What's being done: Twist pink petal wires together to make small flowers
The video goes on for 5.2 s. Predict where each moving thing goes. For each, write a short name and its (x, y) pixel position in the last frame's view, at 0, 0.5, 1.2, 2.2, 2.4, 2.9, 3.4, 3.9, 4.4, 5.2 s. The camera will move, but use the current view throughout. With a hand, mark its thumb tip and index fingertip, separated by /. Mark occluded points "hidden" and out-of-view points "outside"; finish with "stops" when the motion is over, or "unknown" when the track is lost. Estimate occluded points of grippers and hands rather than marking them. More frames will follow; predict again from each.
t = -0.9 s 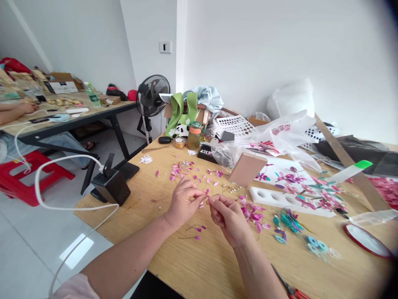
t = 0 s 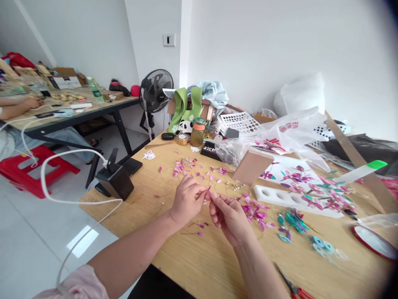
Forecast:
small pink wire flower: (208, 190) (202, 178) (203, 179) (212, 188) (212, 189) (213, 192) (210, 191) (213, 193) stops
pink petal wire: (200, 233) (203, 225) (220, 209) (218, 197) (218, 198) (217, 196) hidden hidden hidden hidden
left hand: (206, 189)/(207, 195) (202, 181)/(201, 185) (205, 185)/(202, 182) (215, 192)/(211, 194) (215, 192)/(212, 193) (215, 194)/(212, 197) (211, 193)/(210, 195) (214, 196)/(212, 199) (218, 197)/(213, 199) (218, 196)/(215, 198)
right hand: (211, 194)/(208, 200) (205, 229)/(201, 234) (214, 215)/(215, 212) (218, 198)/(226, 193) (216, 198)/(224, 195) (215, 195)/(223, 193) (213, 194)/(218, 194) (214, 195)/(217, 195) (214, 194)/(216, 195) (215, 192)/(218, 194)

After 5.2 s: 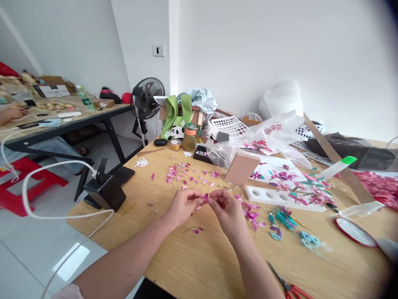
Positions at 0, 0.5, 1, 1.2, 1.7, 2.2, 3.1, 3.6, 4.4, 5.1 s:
small pink wire flower: (206, 198) (206, 195) (204, 194) (200, 188) (197, 185) (199, 192) (200, 191) (200, 192) (200, 193) (194, 189)
pink petal wire: (197, 231) (197, 231) (197, 231) (197, 231) (196, 231) (202, 203) (202, 200) (204, 198) stops
left hand: (210, 200)/(207, 202) (207, 196)/(204, 198) (205, 196)/(204, 196) (200, 191)/(199, 192) (198, 189)/(197, 190) (204, 194)/(199, 196) (203, 195)/(200, 196) (203, 195)/(201, 197) (203, 196)/(199, 197) (200, 191)/(196, 193)
right hand: (207, 196)/(210, 198) (209, 194)/(209, 207) (208, 196)/(209, 206) (204, 220)/(204, 222) (207, 218)/(202, 221) (204, 202)/(205, 209) (205, 201)/(203, 205) stops

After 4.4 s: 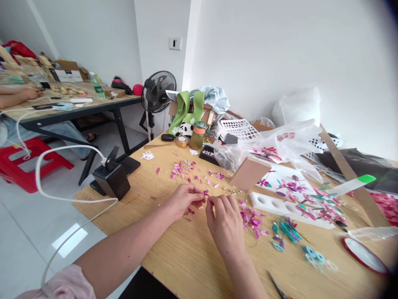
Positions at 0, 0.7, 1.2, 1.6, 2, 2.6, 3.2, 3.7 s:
small pink wire flower: (206, 193) (199, 188) (204, 194) (206, 195) (207, 196) (208, 191) (212, 196) (211, 197)
right hand: (209, 203)/(206, 204) (212, 203)/(208, 205) (210, 203)/(208, 203) (209, 204)/(208, 205) (209, 202)/(208, 204) (219, 196)/(216, 200) (214, 198)/(214, 204) (215, 197)/(213, 205)

